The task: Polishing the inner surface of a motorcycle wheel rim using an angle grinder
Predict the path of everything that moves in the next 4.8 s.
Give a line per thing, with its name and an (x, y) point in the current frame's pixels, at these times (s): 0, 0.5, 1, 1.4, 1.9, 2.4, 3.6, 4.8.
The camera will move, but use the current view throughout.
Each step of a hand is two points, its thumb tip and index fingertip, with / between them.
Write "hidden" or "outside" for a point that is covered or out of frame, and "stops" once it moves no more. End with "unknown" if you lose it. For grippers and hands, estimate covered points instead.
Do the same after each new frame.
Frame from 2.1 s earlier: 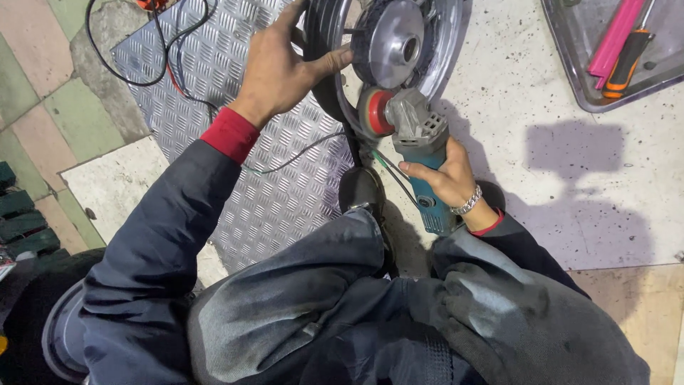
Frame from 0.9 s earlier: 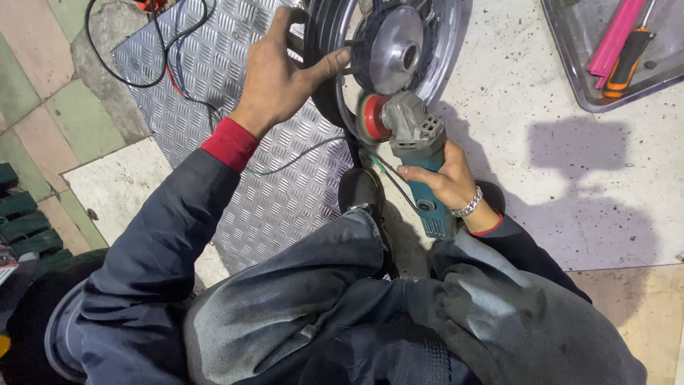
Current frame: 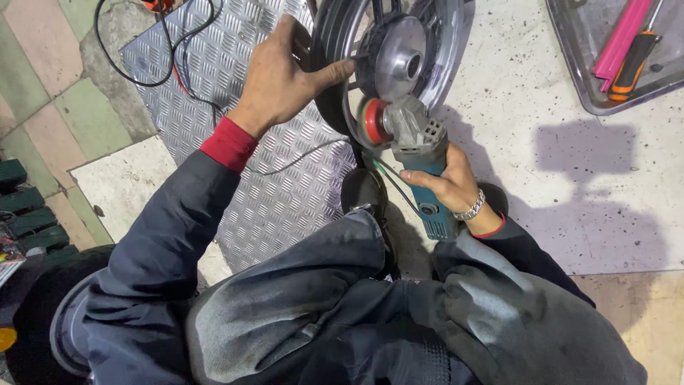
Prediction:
grey motorcycle wheel rim: (389, 56) (391, 61) (389, 69) (391, 71) (387, 76) (389, 83) (413, 45) (411, 58)
teal angle grinder with red brush: (419, 153) (420, 157) (416, 161) (416, 155) (414, 158) (421, 161) (430, 145) (429, 148)
left hand: (353, 64)/(303, 51) (358, 78)/(313, 43) (355, 65)/(310, 48) (360, 67)/(317, 52) (361, 52)/(321, 45) (381, 49)/(318, 46) (366, 43)/(332, 31) (359, 50)/(333, 49)
right hand: (403, 174)/(409, 146) (403, 179)/(412, 147) (402, 181)/(407, 155) (402, 178)/(408, 151) (401, 179)/(405, 148) (408, 183)/(410, 158) (414, 162)/(419, 139) (413, 166)/(418, 140)

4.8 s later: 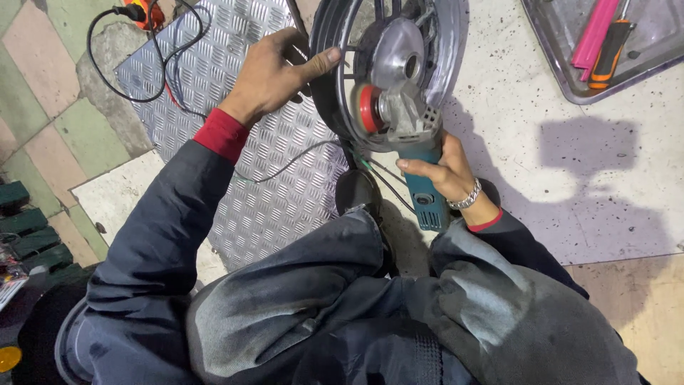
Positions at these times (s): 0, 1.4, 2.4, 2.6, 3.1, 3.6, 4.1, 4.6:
grey motorcycle wheel rim: (389, 59) (386, 29) (396, 38) (392, 37) (390, 41) (386, 46) (385, 48) (380, 48)
teal angle grinder with red brush: (415, 145) (434, 148) (429, 133) (438, 122) (429, 139) (414, 141) (409, 138) (407, 142)
left hand: (337, 54)/(314, 55) (352, 46)/(311, 27) (370, 53)/(326, 17) (359, 48)/(321, 28) (354, 51)/(312, 9) (347, 64)/(312, 22) (339, 76)/(308, 28) (330, 74)/(296, 25)
right hand: (399, 164)/(403, 138) (418, 166)/(421, 141) (413, 152)/(413, 128) (421, 136)/(421, 127) (416, 157)/(413, 143) (402, 158)/(402, 140) (398, 158)/(397, 139) (394, 160)/(395, 143)

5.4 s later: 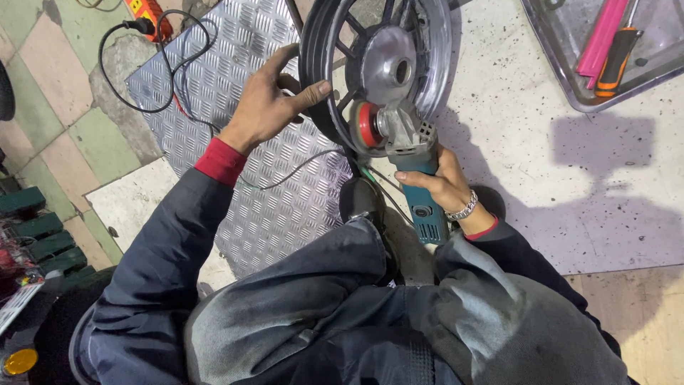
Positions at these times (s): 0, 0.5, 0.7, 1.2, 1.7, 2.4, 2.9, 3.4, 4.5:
grey motorcycle wheel rim: (378, 64) (380, 68) (379, 65) (380, 67) (380, 66) (381, 66) (383, 69) (381, 76) (388, 51)
left hand: (327, 89)/(297, 44) (326, 95)/(298, 45) (321, 93)/(298, 47) (323, 97)/(298, 50) (323, 96)/(297, 48) (329, 97)/(304, 54) (333, 106)/(307, 66) (349, 85)/(302, 42) (357, 65)/(312, 67)
right hand: (398, 176)/(399, 158) (394, 178)/(391, 156) (391, 177)/(390, 158) (390, 175)/(388, 161) (391, 173)/(389, 154) (405, 179)/(405, 159) (400, 176)/(402, 151) (412, 182)/(414, 165) (405, 168)/(408, 149)

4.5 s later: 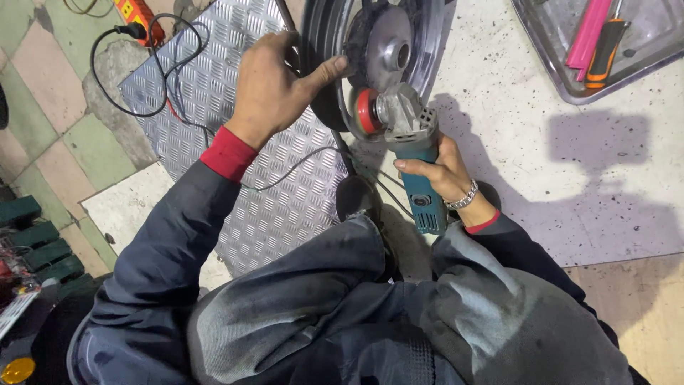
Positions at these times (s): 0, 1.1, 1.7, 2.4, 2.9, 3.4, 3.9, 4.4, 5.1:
grey motorcycle wheel rim: (377, 48) (369, 56) (370, 57) (366, 60) (369, 64) (365, 66) (361, 65) (361, 67) (363, 77)
teal angle grinder with red brush: (411, 147) (414, 152) (420, 152) (420, 152) (405, 152) (403, 156) (416, 158) (404, 158) (396, 153)
left hand: (347, 63)/(303, 66) (336, 81)/(302, 84) (333, 92)/(291, 41) (326, 97)/(287, 50) (333, 114)/(294, 83) (326, 117)/(292, 79) (320, 116)/(280, 50) (321, 121)/(281, 54) (321, 138)/(283, 73)
right hand: (398, 164)/(401, 146) (402, 170)/(401, 154) (408, 169)/(407, 156) (409, 168)/(409, 151) (392, 173)/(392, 157) (394, 175)/(393, 154) (404, 174)/(402, 162) (394, 178)/(393, 157) (386, 173)/(384, 164)

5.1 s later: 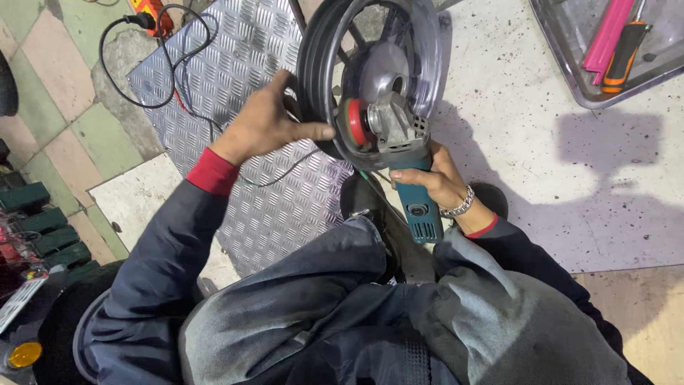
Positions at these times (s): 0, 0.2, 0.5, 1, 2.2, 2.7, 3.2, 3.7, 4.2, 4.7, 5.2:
grey motorcycle wheel rim: (373, 75) (370, 78) (384, 52) (394, 52) (400, 58) (398, 59) (398, 59) (403, 61) (390, 62) (393, 67) (392, 72)
teal angle grinder with red brush: (404, 154) (404, 166) (433, 160) (424, 151) (422, 156) (425, 162) (427, 162) (427, 160) (431, 165) (441, 157) (435, 160)
left hand: (328, 137)/(292, 69) (334, 84)/(298, 56) (336, 76)/(313, 50) (341, 102)/(306, 49) (343, 111)/(317, 59) (342, 111)/(311, 58) (344, 112)/(323, 62) (348, 115)/(316, 56) (333, 79)/(318, 52) (347, 96)/(315, 54) (350, 106)/(316, 62)
right hand: (393, 174)/(392, 164) (394, 184)/(393, 171) (421, 178)/(417, 164) (413, 170)/(415, 151) (405, 174)/(410, 157) (411, 178)/(415, 156) (410, 182)/(416, 159) (409, 179)/(414, 156) (417, 185)/(421, 160) (421, 175)/(433, 151) (415, 177)/(429, 152)

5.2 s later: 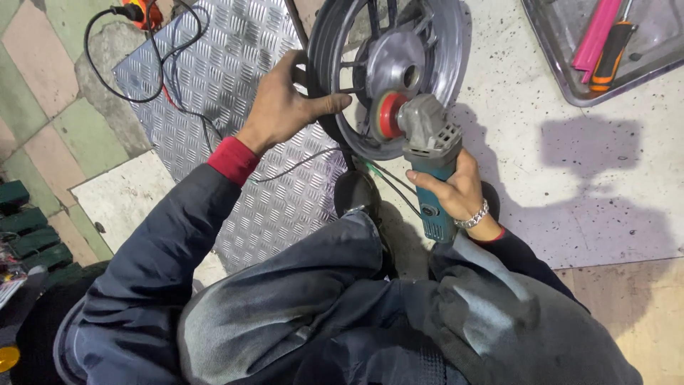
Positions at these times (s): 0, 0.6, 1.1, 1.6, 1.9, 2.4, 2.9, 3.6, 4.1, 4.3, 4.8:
grey motorcycle wheel rim: (388, 66) (394, 75) (390, 58) (400, 55) (384, 49) (373, 43) (364, 66) (367, 67) (371, 69) (363, 66) (358, 65)
teal angle grinder with red brush: (431, 155) (439, 157) (437, 152) (443, 152) (430, 155) (430, 135) (424, 155) (428, 152) (425, 150) (423, 158) (427, 145)
left hand: (346, 100)/(312, 56) (356, 127)/(321, 86) (362, 130)/(317, 89) (363, 145)/(325, 92) (343, 112)/(302, 69) (337, 105)/(294, 67) (319, 42)/(308, 39) (325, 63)/(292, 32) (332, 69)/(297, 33) (314, 54)/(292, 43) (316, 87)/(271, 40)
right hand: (411, 172)/(424, 148) (418, 177)/(432, 155) (415, 172)/(428, 146) (418, 172)/(432, 147) (413, 174)/(425, 147) (410, 151)/(424, 129) (407, 178)/(418, 145) (409, 171)/(420, 146) (405, 171)/(416, 143) (405, 176)/(417, 151) (408, 161)/(419, 139)

